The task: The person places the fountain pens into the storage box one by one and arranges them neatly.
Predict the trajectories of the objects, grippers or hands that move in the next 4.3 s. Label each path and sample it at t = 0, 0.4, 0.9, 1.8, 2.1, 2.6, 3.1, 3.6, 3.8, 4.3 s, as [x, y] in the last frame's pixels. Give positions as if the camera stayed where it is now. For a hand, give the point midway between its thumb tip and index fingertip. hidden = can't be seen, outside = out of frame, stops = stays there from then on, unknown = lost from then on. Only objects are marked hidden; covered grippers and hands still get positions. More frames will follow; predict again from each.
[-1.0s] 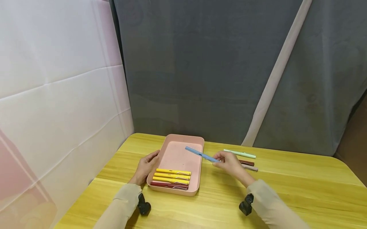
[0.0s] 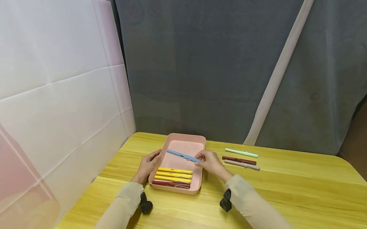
blue fountain pen: [184, 156] [182, 158] [180, 160] [177, 163] [178, 164] [177, 164] stops
right hand: [187, 161] [185, 162] [183, 163] [180, 164] stops

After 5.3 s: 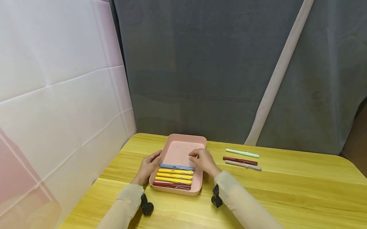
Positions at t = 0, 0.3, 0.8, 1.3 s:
right hand: [181, 156] [188, 152] [196, 149] [206, 149]

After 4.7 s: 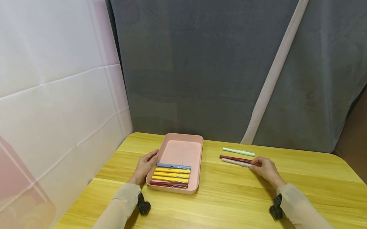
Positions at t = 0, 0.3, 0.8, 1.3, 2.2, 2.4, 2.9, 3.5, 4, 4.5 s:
pale pinkish-gray fountain pen: [239, 163] [239, 163] [239, 164] [238, 165] [237, 166] [236, 164] [230, 159] [218, 153] [208, 151] [199, 150]
right hand: [242, 165] [242, 166] [241, 168] [241, 170] [239, 171] [238, 170] [232, 166] [220, 160] [210, 157] [201, 156]

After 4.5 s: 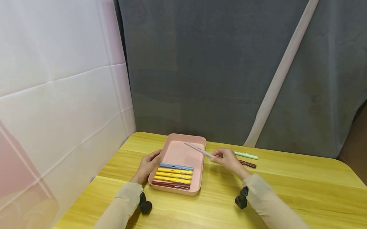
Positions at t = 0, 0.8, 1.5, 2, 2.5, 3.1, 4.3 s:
pale pinkish-gray fountain pen: [201, 151] [190, 152] [183, 154] [181, 155] [181, 156] [180, 158] [178, 161]
right hand: [203, 157] [192, 159] [186, 159] [185, 159] [183, 160] [183, 161] [181, 162]

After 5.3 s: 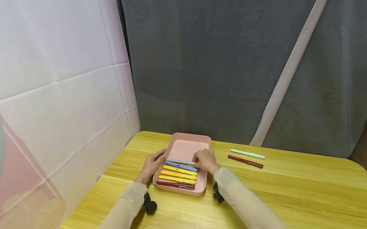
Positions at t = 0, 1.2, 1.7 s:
right hand: [186, 164] [185, 160] [192, 152]

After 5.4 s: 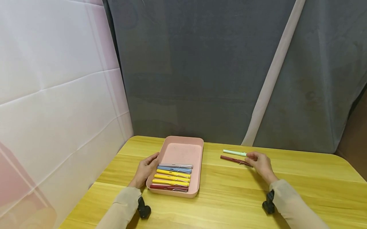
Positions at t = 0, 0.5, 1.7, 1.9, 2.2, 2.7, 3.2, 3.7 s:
dark red fountain pen: [237, 161] [237, 161] [237, 161] [237, 162] [237, 161] [231, 157] [216, 153] [205, 152]
right hand: [238, 157] [237, 160] [236, 165] [236, 166] [236, 166] [230, 162] [215, 157] [206, 156]

